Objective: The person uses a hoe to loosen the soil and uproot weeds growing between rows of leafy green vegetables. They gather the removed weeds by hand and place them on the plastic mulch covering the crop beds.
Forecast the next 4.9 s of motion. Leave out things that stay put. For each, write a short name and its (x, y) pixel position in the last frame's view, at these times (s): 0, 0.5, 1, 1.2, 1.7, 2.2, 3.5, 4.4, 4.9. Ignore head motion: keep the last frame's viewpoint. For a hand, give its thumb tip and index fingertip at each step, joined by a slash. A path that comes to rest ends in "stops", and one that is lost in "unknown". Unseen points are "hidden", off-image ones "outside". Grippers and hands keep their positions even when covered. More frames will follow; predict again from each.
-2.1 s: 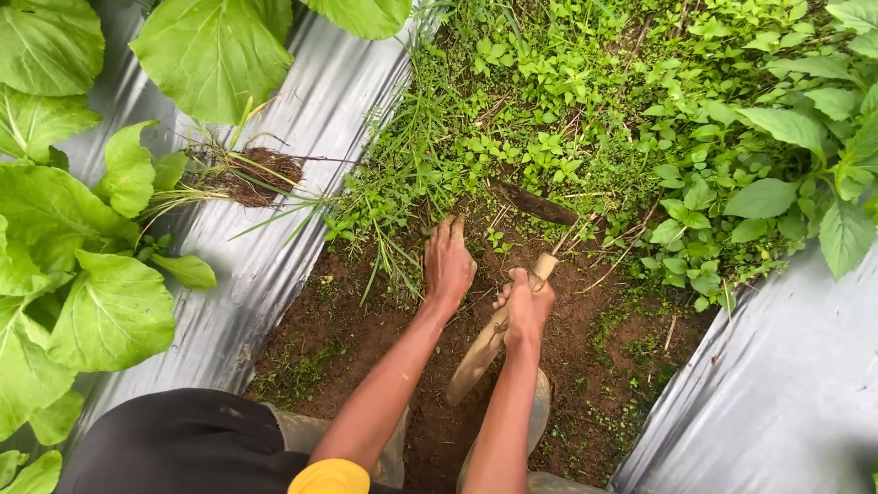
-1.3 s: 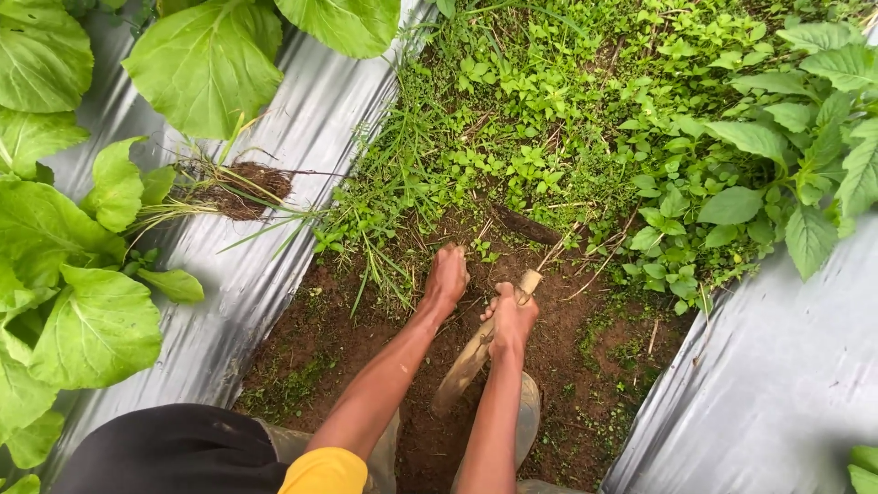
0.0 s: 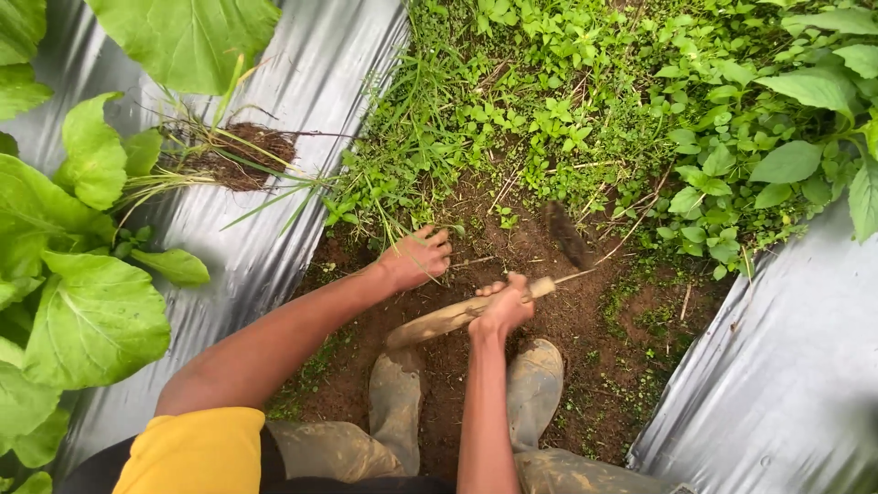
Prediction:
small hand hoe with wooden handle: (519, 294) (489, 290) (475, 287) (457, 295) (469, 284) (499, 270) (544, 268) (542, 268) (551, 271)
left hand: (426, 267)/(441, 263) (411, 256)/(427, 257) (408, 265)/(431, 254) (408, 265)/(432, 254) (431, 265)/(436, 243) (452, 229)/(417, 215) (445, 226)/(445, 222) (409, 242)/(401, 239) (445, 237)/(445, 233)
right hand: (512, 275)/(520, 277) (481, 272)/(477, 279) (466, 270)/(459, 273) (446, 282)/(440, 288) (457, 271)/(452, 278) (482, 266)/(477, 275) (524, 262)/(523, 277) (520, 264)/(521, 278) (531, 262)/(530, 276)

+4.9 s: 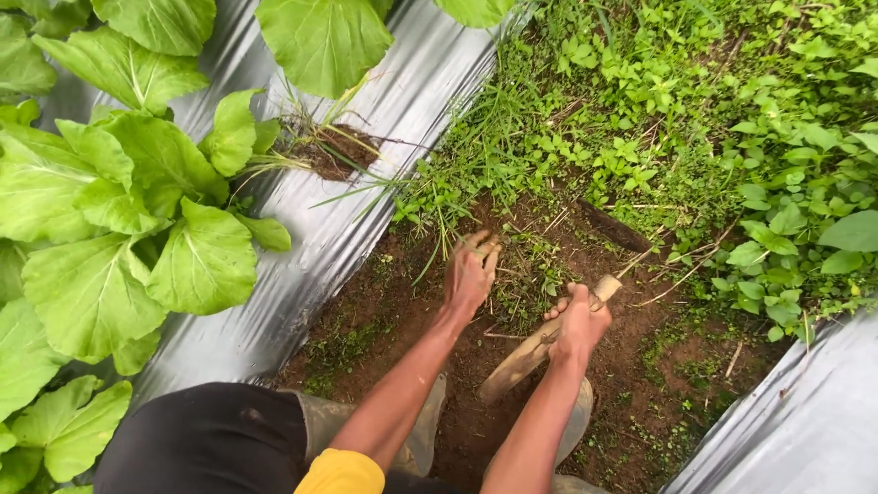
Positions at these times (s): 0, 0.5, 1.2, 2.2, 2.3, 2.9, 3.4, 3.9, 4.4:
small hand hoe with wooden handle: (593, 298) (598, 302) (608, 306) (609, 306) (605, 306) (609, 309) (631, 319) (628, 316) (615, 309)
left hand: (495, 249)/(495, 247) (476, 284)/(455, 270) (472, 257)/(467, 238) (463, 271)/(450, 252) (463, 274)/(452, 259) (495, 278)/(496, 260) (524, 350)/(559, 325) (518, 286)/(536, 277) (492, 318)/(474, 273)
right hand: (574, 286)/(571, 299) (578, 291)/(574, 303) (589, 293)/(587, 303) (588, 294)/(586, 301) (585, 293)/(584, 302) (587, 297)/(587, 307) (611, 305)/(610, 316) (608, 300)/(608, 313) (597, 296)/(598, 302)

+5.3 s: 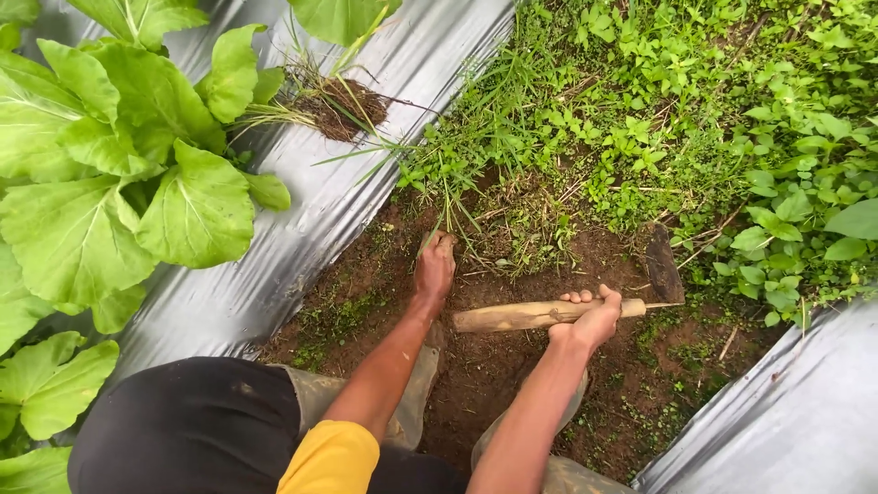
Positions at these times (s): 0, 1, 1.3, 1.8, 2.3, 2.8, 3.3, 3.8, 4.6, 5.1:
small hand hoe with wooden handle: (613, 309) (612, 308) (613, 307) (609, 304) (606, 302) (603, 294) (576, 248) (584, 260) (555, 198) (621, 132)
left hand: (452, 252)/(454, 245) (503, 222)/(504, 215) (437, 246)/(437, 238) (444, 257)/(443, 249) (441, 242)/(443, 240) (492, 228)/(508, 209) (402, 231)/(409, 216) (421, 233)/(426, 216) (499, 148)/(461, 105) (432, 177)/(436, 169)
right hand: (602, 288)/(599, 301) (599, 288)/(597, 301) (600, 287)/(599, 299) (594, 286)/(593, 299) (591, 284)/(590, 297) (589, 276)/(591, 290) (562, 234)/(562, 241) (571, 242)/(571, 255) (531, 213)/(535, 222) (579, 145)/(591, 154)

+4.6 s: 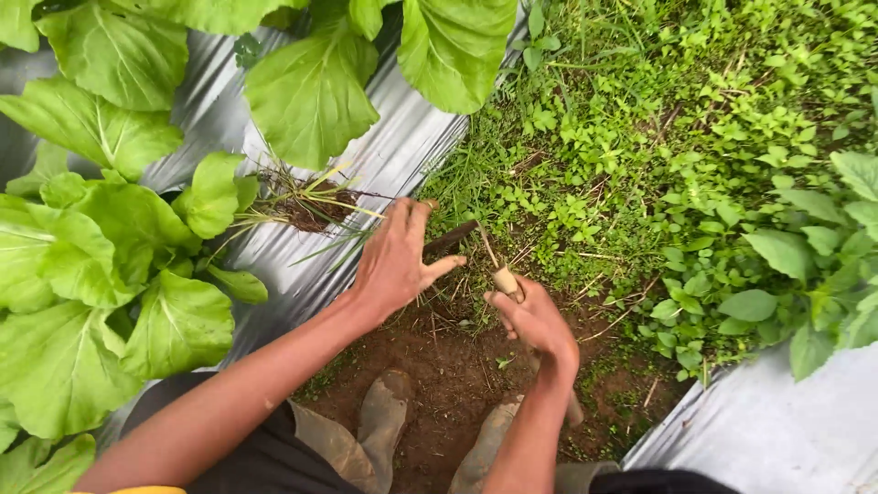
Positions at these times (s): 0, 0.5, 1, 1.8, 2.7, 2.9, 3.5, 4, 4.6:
small hand hoe with wooden handle: (509, 285) (560, 246) (548, 263) (488, 275) (471, 299) (461, 302) (449, 296) (475, 305) (457, 310)
left hand: (462, 258)/(428, 216) (403, 272)/(406, 260) (444, 293)/(447, 265) (417, 262)/(401, 251) (393, 248)/(408, 256) (399, 248)/(403, 250) (401, 250)/(399, 249) (397, 250)/(390, 255) (404, 255)/(390, 256)
right hand: (490, 299)/(493, 306) (528, 254)/(537, 262) (523, 257)/(525, 269) (467, 272)/(468, 289) (458, 290)/(454, 296) (449, 298)/(446, 304) (432, 298)/(430, 304) (464, 290)/(459, 297) (444, 302)/(438, 310)

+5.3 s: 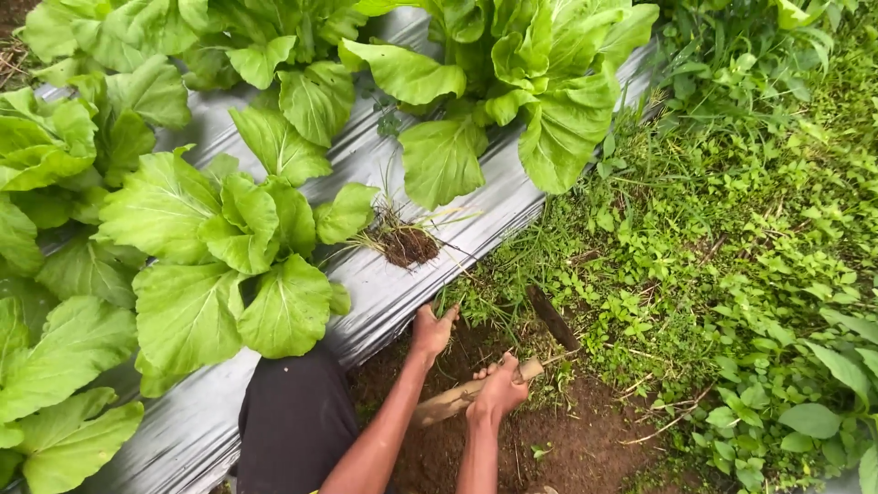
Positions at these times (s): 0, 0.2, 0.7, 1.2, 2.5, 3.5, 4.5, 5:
small hand hoe with wooden handle: (516, 373) (509, 379) (494, 376) (501, 373) (516, 373) (534, 373) (479, 372) (521, 381)
tuft of grassy weeds: (469, 298) (463, 300) (464, 305) (471, 303) (469, 299) (465, 300) (451, 308) (461, 299)
left hand: (455, 308)/(455, 314) (462, 308)/(455, 311) (460, 303)/(463, 313) (466, 307)/(443, 318) (460, 312)/(462, 324) (445, 315)/(438, 310) (442, 326)/(434, 324) (467, 306)/(448, 322)
right hand: (506, 357)/(504, 360) (499, 361)/(496, 365) (481, 367)/(476, 361) (487, 362)/(484, 367) (507, 356)/(494, 361) (520, 359)/(522, 363) (467, 375)/(464, 384) (506, 370)/(504, 377)

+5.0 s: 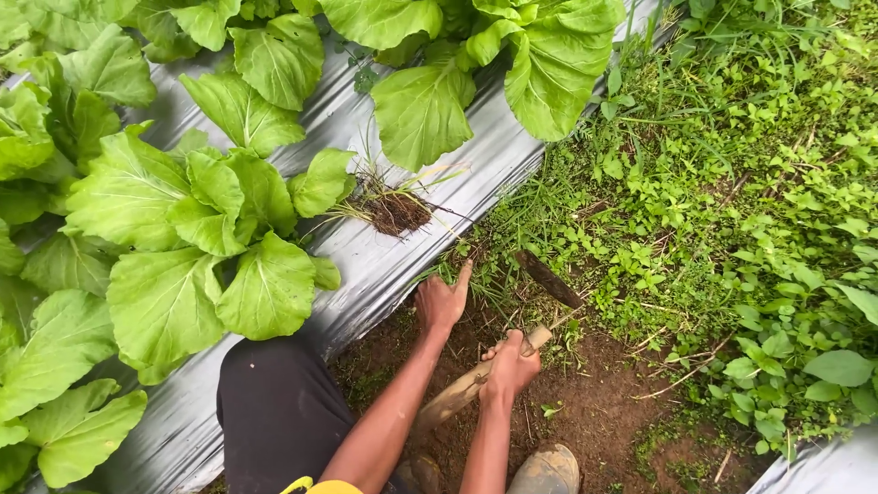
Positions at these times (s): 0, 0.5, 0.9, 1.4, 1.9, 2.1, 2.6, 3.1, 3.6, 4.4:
small hand hoe with wooden handle: (527, 346) (522, 346) (558, 354) (586, 353) (566, 349) (563, 347) (555, 347) (501, 343) (518, 346) (558, 353)
tuft of grassy weeds: (456, 266) (461, 274) (483, 288) (544, 308) (520, 309) (520, 309) (520, 309) (520, 309) (502, 298) (531, 299)
left hand: (467, 272)/(449, 289) (469, 278)/(455, 290) (484, 299)/(479, 323) (537, 337)/(527, 292) (451, 296)/(454, 257) (451, 290)/(448, 253) (436, 276)/(436, 256) (445, 277)/(443, 266) (473, 296)/(478, 291) (501, 306)/(520, 298)
right hand: (511, 335)/(509, 342) (508, 334)/(504, 343) (540, 341)/(543, 337) (570, 340)/(570, 346) (550, 338)/(550, 336) (545, 335)/(547, 339) (536, 335)/(536, 339) (487, 334)/(485, 331) (503, 336)/(502, 338) (545, 340)/(546, 339)

